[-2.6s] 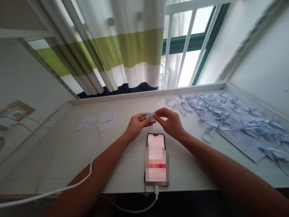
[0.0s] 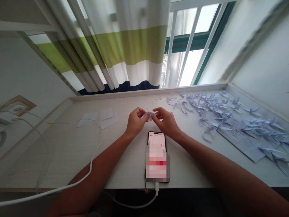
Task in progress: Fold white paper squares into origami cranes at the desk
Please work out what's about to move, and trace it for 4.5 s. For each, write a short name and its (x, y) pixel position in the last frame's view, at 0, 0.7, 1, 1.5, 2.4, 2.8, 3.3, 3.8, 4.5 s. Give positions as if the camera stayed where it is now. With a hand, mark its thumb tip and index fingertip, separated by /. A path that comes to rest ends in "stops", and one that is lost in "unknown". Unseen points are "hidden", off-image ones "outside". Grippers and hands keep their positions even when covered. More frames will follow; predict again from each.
left hand: (152, 114)/(147, 114) (151, 115)/(147, 114) (149, 118)/(146, 116) (151, 120)/(151, 120) (147, 122)/(147, 123) (146, 122)/(147, 124) (145, 123)/(146, 125) (147, 121)/(149, 122) (146, 121)/(147, 123)
right hand: (152, 116)/(152, 112) (157, 114)/(153, 112) (154, 122)/(149, 123) (153, 122)/(151, 123) (153, 121)/(152, 123) (152, 124)/(151, 124) (152, 122)/(152, 122) (153, 123)/(149, 121) (152, 123)/(148, 121)

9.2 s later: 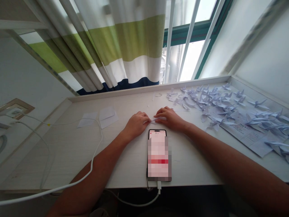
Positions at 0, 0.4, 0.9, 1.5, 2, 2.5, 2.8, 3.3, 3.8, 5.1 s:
small folded white origami paper: (153, 121) (153, 119) (153, 115) (154, 118) (154, 120) (154, 122) (153, 121) (155, 117) (156, 117) (158, 110)
left hand: (150, 121)/(151, 123) (151, 122)/(150, 117) (152, 111)/(152, 110) (157, 114)/(157, 117) (157, 115)/(157, 118) (159, 117)/(157, 120) (159, 116)/(156, 119) (161, 119)/(160, 120) (162, 120)/(163, 122) (157, 115)/(157, 116)
right hand: (154, 121)/(153, 119) (155, 119)/(156, 119) (153, 116)/(156, 114) (155, 112)/(154, 115) (153, 113)/(154, 115) (154, 115)/(155, 116) (157, 110)/(156, 115) (155, 109)/(158, 113) (154, 111)/(158, 118) (160, 103)/(159, 109)

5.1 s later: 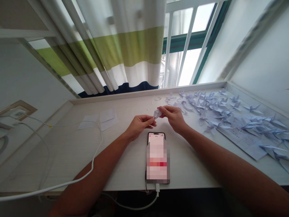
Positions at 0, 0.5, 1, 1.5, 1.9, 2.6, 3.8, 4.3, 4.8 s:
small folded white origami paper: (157, 113) (158, 113) (155, 116) (154, 118) (152, 119) (151, 116) (151, 122) stops
left hand: (156, 118)/(156, 119) (157, 118)/(156, 119) (154, 115)/(155, 116) (158, 119)/(156, 125) (156, 120)/(154, 125) (154, 119)/(151, 124) (151, 122)/(151, 123) stops
right hand: (159, 107)/(158, 112) (159, 107)/(158, 112) (155, 110)/(155, 114) (156, 111)/(156, 115) (152, 117)/(152, 117) (155, 115)/(152, 110) (153, 123)/(151, 124) (153, 122)/(152, 123) (154, 120)/(152, 123)

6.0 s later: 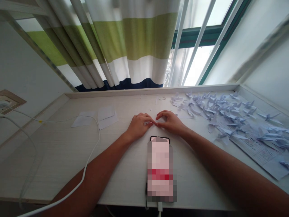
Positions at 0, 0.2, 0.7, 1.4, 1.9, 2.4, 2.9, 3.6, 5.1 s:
right hand: (156, 123)/(155, 121) (156, 124)/(156, 121) (162, 124)/(155, 125) (160, 127)/(155, 129) (157, 127)/(155, 128) (157, 126)/(157, 128) (157, 124)/(156, 124) (157, 124)/(156, 126) (159, 124)/(156, 120)

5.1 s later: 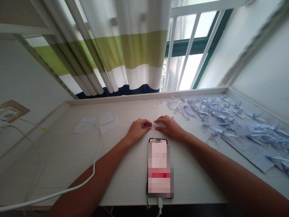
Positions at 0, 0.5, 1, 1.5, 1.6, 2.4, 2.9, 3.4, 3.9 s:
left hand: (151, 127)/(152, 125) (151, 129)/(153, 128) (151, 121)/(152, 124) (154, 125)/(152, 127) stops
right hand: (156, 127)/(154, 123) (160, 120)/(160, 122) (155, 124)/(154, 125) (154, 125)/(153, 125) (154, 124)/(154, 126) (153, 123)/(152, 122) (155, 123)/(154, 123) (154, 124)/(154, 122) (155, 122)/(155, 125)

